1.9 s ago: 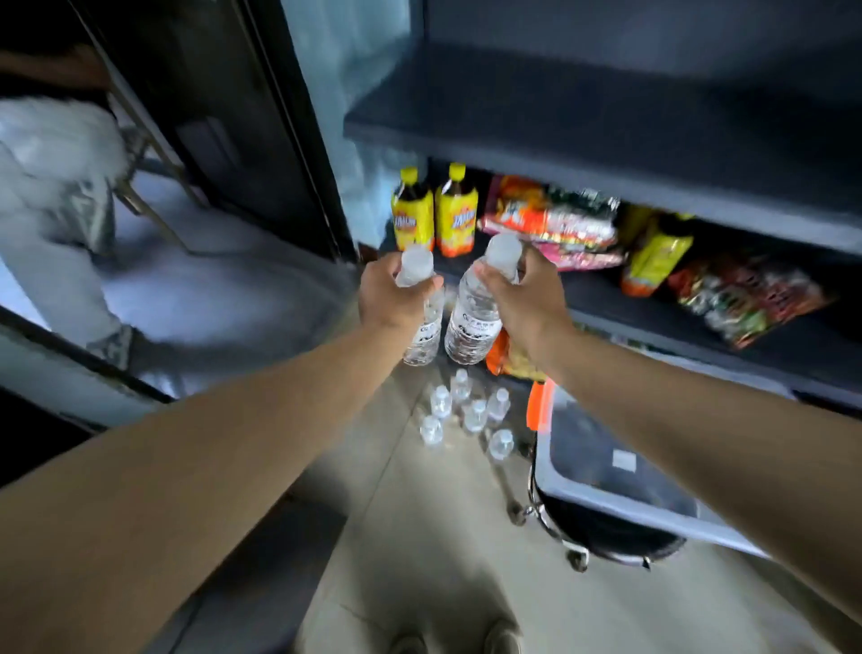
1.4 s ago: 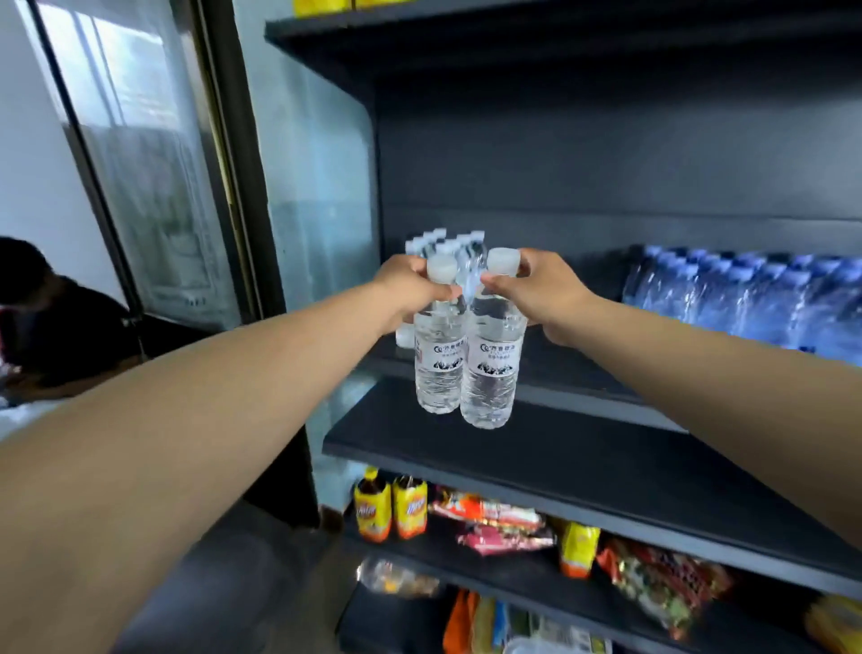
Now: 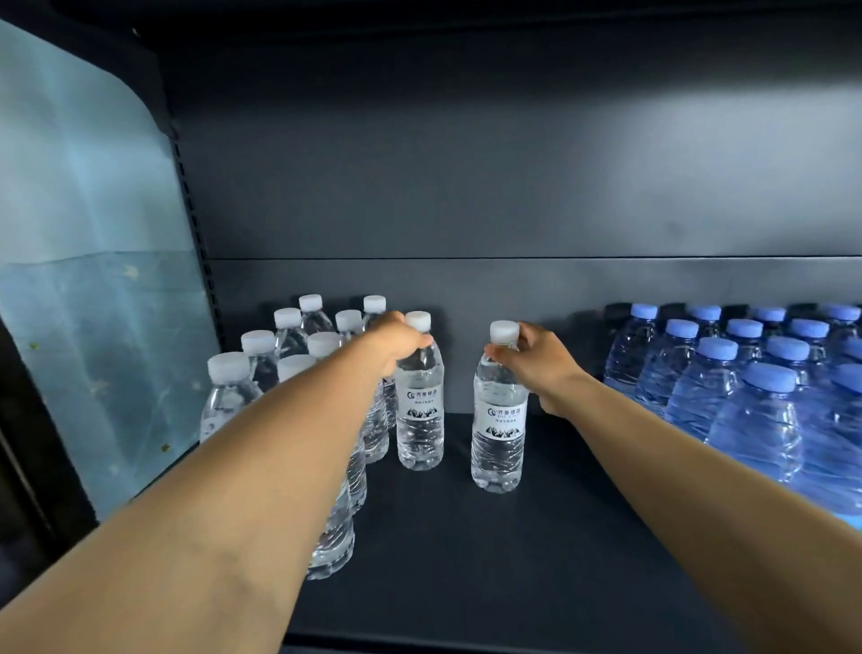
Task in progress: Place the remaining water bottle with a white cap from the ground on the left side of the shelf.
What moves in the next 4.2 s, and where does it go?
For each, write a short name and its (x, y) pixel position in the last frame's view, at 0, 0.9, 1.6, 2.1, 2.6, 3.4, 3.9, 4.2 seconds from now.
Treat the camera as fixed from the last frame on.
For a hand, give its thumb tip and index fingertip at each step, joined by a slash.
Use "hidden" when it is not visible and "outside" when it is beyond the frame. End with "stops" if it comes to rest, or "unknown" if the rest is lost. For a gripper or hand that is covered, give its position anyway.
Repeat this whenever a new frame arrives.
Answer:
clear water bottle with white cap: (419, 394) (425, 374) stops
clear water bottle with white cap: (500, 410) (486, 373) (485, 370) (480, 361) stops
left hand: (430, 342)/(410, 333) (433, 326)/(428, 315) (435, 320)/(425, 309) (430, 338)/(431, 290) (386, 478)/(403, 369) outside outside outside
right hand: (485, 348)/(491, 342) (472, 320)/(478, 314) (473, 317)/(484, 313) (502, 331)/(512, 282) (524, 456)/(534, 342) outside outside outside

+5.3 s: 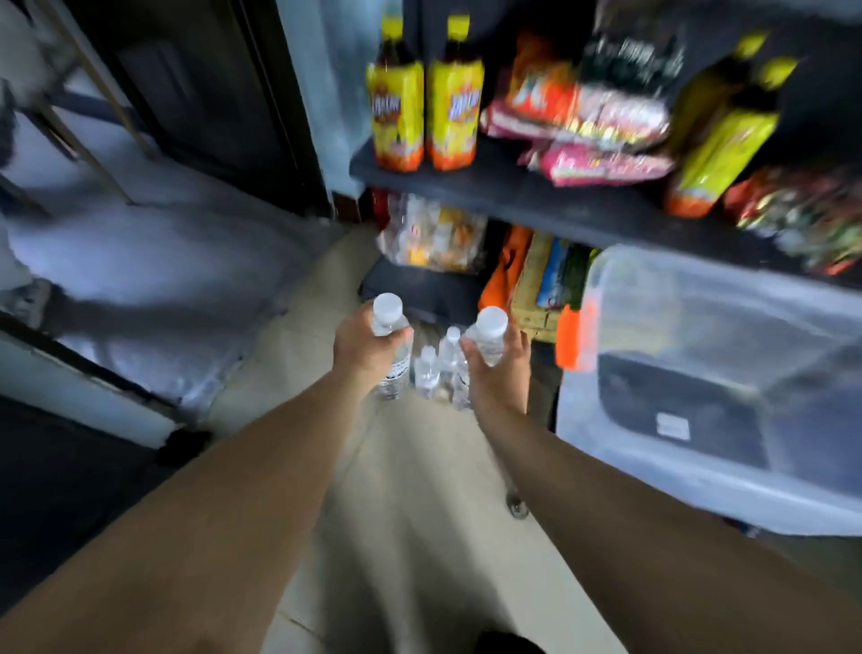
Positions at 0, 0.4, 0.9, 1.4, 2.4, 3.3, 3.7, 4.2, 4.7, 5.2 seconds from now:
clear water bottle with white cap: (392, 348) hidden hidden outside outside outside outside outside stops
clear water bottle with white cap: (485, 351) hidden hidden outside outside outside outside stops

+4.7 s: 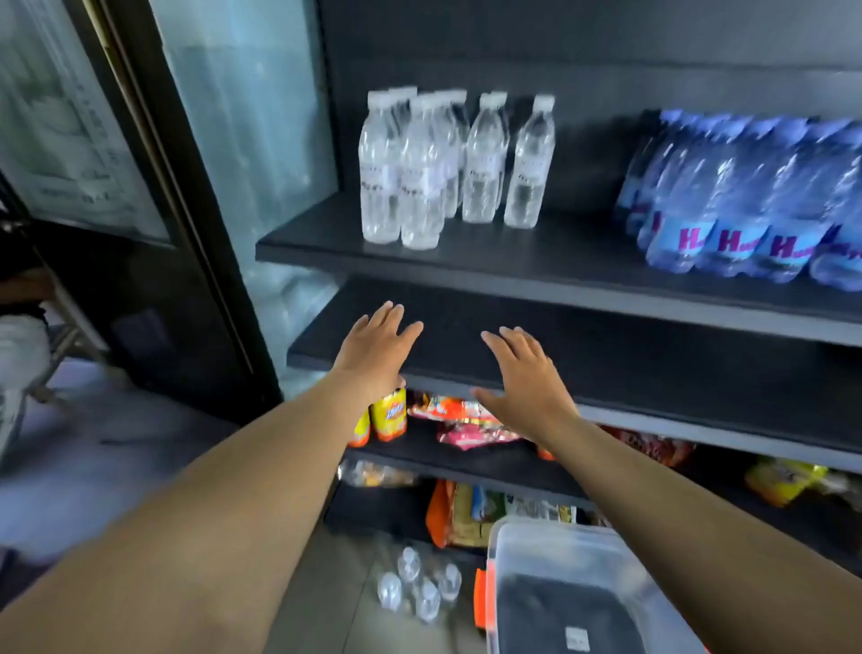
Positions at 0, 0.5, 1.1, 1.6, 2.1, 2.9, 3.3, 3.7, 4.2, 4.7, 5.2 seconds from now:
clear water bottle with white cap: (389, 591) (389, 591) (389, 591) (388, 589) (387, 592) (353, 504) (382, 358) (477, 168) (491, 179) (487, 170) (487, 170)
clear water bottle with white cap: (427, 600) (427, 600) (427, 600) (423, 600) (422, 599) (397, 501) (432, 361) (549, 161) (552, 177) (538, 167) (536, 169)
left hand: (400, 375)/(415, 313) (357, 574)/(357, 516) (379, 620)/(358, 584) (394, 592)/(381, 572) (389, 587)/(386, 575) (367, 473)/(348, 474) (415, 293)/(384, 293) (523, 69)/(492, 71) (518, 111)/(495, 120) (514, 116)/(483, 110) (513, 129)/(481, 112)
right hand: (471, 382)/(490, 324) (400, 565)/(424, 522) (416, 618)/(439, 591) (422, 593)/(433, 582) (422, 586)/(432, 578) (399, 472)/(407, 462) (433, 312)/(435, 301) (555, 75)/(547, 64) (556, 127)/(552, 116) (534, 126)/(537, 120) (529, 140)/(535, 125)

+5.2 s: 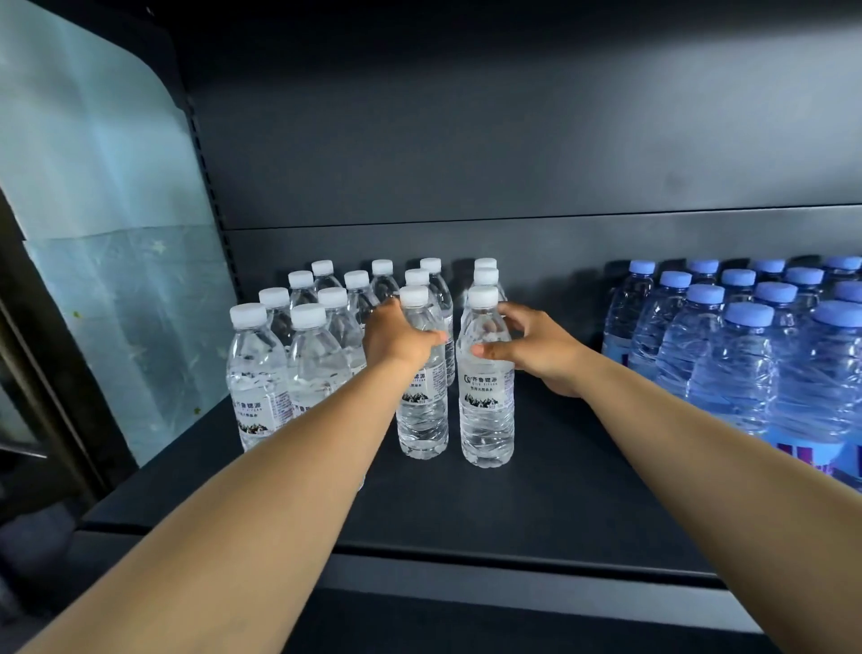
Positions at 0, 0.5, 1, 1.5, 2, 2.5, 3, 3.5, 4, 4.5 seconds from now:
clear water bottle with white cap: (420, 378) (420, 376) (421, 371) (422, 371) (420, 373) (391, 412) stops
clear water bottle with white cap: (486, 380) (483, 372) (484, 373) (485, 372) (476, 345) stops
left hand: (446, 330)/(402, 308) (443, 331)/(407, 318) (442, 328)/(404, 300) (443, 328)/(404, 301) (443, 320)/(403, 281) (324, 507)/(340, 391) outside outside outside outside
right hand: (468, 353)/(476, 313) (469, 345)/(477, 307) (471, 338)/(479, 306) (475, 336)/(484, 302) (489, 325)/(504, 283) (427, 448)/(463, 344) outside outside outside outside

